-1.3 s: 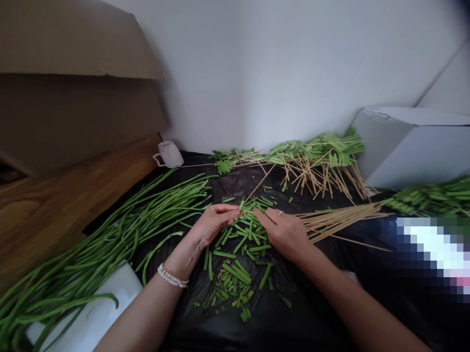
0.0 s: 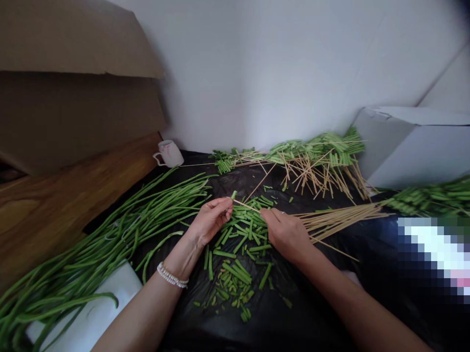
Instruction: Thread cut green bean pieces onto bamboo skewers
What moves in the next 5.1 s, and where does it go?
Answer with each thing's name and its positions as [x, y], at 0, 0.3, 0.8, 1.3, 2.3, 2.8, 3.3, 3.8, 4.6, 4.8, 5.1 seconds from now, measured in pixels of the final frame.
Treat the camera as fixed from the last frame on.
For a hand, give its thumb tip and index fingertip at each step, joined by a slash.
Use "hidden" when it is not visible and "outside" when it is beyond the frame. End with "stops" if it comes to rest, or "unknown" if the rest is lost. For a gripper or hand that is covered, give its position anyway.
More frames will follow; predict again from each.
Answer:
cut green bean piece: [233, 198] [236, 200] [243, 206] [248, 206] stops
cut green bean piece: hidden hidden hidden hidden [223, 209] [228, 197] [227, 196] [228, 194] [229, 200] [222, 207] hidden
left hand: [233, 202]/[232, 204] [237, 205]/[236, 206] [244, 211]/[242, 211] [241, 206]/[242, 211] [229, 209]/[229, 210] [229, 202]/[230, 197] [228, 200]/[229, 195] [228, 200]/[227, 195] [230, 202]/[230, 200] [224, 206]/[221, 211] [228, 216]/[222, 218]

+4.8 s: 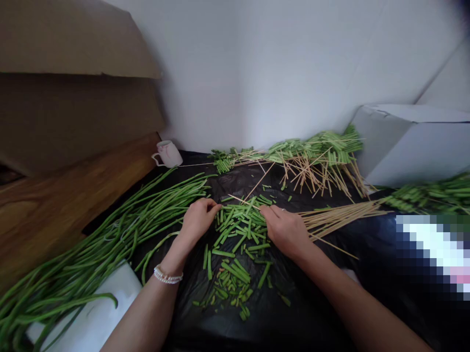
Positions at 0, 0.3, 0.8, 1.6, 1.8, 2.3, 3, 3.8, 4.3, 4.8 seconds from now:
cut green bean piece: hidden hidden [222, 219] [227, 194] [225, 195] [226, 195] [231, 198] [249, 199] stops
left hand: [222, 206]/[220, 211] [227, 216]/[221, 217] [220, 221]/[219, 219] [226, 200]/[228, 197] [224, 198]/[226, 196] [225, 200]/[224, 196] [230, 204]/[229, 201] [235, 210]/[239, 203] [242, 221]/[240, 215] [232, 222]/[240, 219]

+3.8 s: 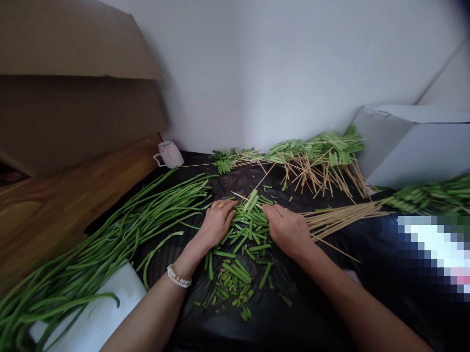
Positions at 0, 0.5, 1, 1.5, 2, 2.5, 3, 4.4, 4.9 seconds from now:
left hand: [236, 211]/[240, 203] [243, 222]/[241, 215] [233, 222]/[241, 219] [237, 223]/[239, 221] [230, 200]/[229, 196] [223, 196]/[223, 191] [225, 198]/[225, 192] [233, 203]/[233, 201] [235, 204]/[235, 204]
right hand: [270, 214]/[263, 208] [270, 214]/[262, 208] [270, 214]/[262, 209] [270, 215]/[262, 209] [270, 214]/[261, 208] [267, 218]/[259, 212] [267, 219]/[258, 213] stops

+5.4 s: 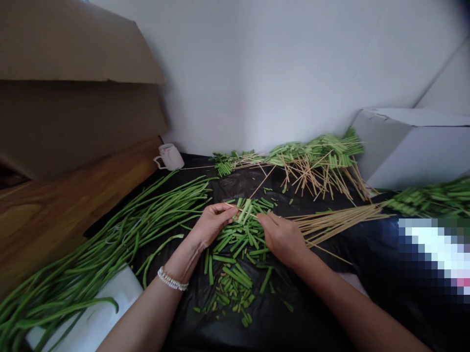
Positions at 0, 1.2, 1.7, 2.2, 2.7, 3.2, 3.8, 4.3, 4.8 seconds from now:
cut green bean piece: hidden [233, 224] [224, 199] [226, 199] [228, 201] [229, 198] [230, 199] [233, 201] [237, 204]
left hand: [239, 210]/[239, 211] [238, 225]/[240, 223] [227, 201]/[227, 199] [227, 202]/[229, 199] [230, 204]/[231, 202] [229, 204]/[229, 204] [231, 206]/[232, 206] [234, 208]/[234, 208] [239, 210]/[238, 212]

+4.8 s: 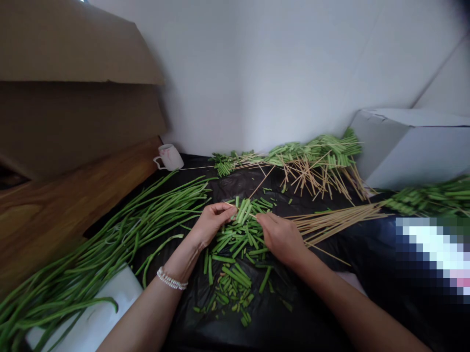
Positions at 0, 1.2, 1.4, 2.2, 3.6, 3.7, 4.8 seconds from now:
cut green bean piece: hidden hidden [236, 221] [224, 199] [227, 199] [227, 199] [234, 206]
left hand: [238, 210]/[238, 212] [236, 226]/[238, 225] [237, 224]/[242, 222] [227, 202]/[225, 202] [229, 206]/[227, 200] [228, 205]/[227, 199] [234, 211]/[232, 209]
right hand: [263, 222]/[256, 221] [268, 218]/[261, 213] [268, 217]/[261, 213] [268, 216]/[261, 213] [267, 222]/[259, 219] [266, 222]/[258, 219] [264, 223]/[256, 222]

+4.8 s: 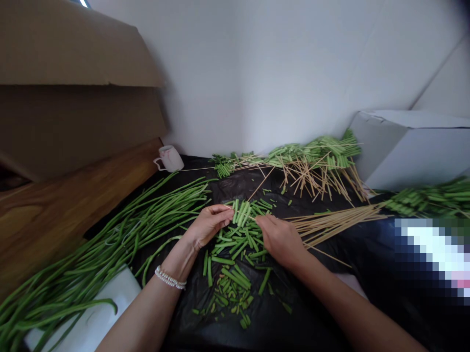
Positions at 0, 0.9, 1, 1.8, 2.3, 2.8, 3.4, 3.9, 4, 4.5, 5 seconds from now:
bamboo skewer: [282, 232] [289, 226] [289, 227] [289, 227] [288, 229] [286, 229] [285, 231] [284, 231] [283, 231] [274, 216] [268, 170]
cut green bean piece: [248, 214] [254, 206] [254, 206] [254, 208] [253, 209] [252, 211] [251, 212] [250, 213] [249, 213] [233, 201] [244, 141]
cut green bean piece: [245, 213] [250, 204] [250, 204] [251, 206] [250, 208] [248, 209] [247, 210] [246, 211] [246, 211] [229, 199] [242, 138]
cut green bean piece: [241, 212] [247, 203] [247, 203] [247, 205] [246, 207] [245, 208] [244, 209] [243, 210] [242, 210] [226, 198] [239, 135]
cut green bean piece: [236, 210] [242, 201] [242, 201] [242, 202] [241, 204] [240, 206] [239, 207] [238, 208] [238, 208] [222, 196] [237, 132]
cut green bean piece: [234, 207] [239, 200] [238, 200] [238, 201] [237, 203] [236, 205] [236, 205] [235, 206] [235, 206] [219, 193] [234, 129]
cut green bean piece: hidden [239, 223] [240, 223] [228, 198] [227, 198] [228, 200] [228, 200] [233, 203] [232, 203] [217, 192] [231, 127]
left hand: [234, 212]/[232, 210] [244, 226]/[242, 224] [243, 225]/[242, 226] [227, 205]/[229, 198] [226, 204]/[228, 198] [227, 203]/[227, 201] [228, 204]/[228, 204] [233, 208]/[232, 209] [233, 207]/[233, 208] [221, 198]/[219, 200] [201, 187]/[211, 190]
right hand: [264, 224]/[255, 223] [269, 217]/[261, 214] [268, 217]/[261, 214] [268, 218]/[261, 215] [266, 220]/[260, 217] [266, 222]/[259, 218] [265, 223]/[258, 220] [264, 224]/[258, 224] [264, 223]/[258, 222] [271, 217]/[263, 213] [287, 197]/[281, 198]

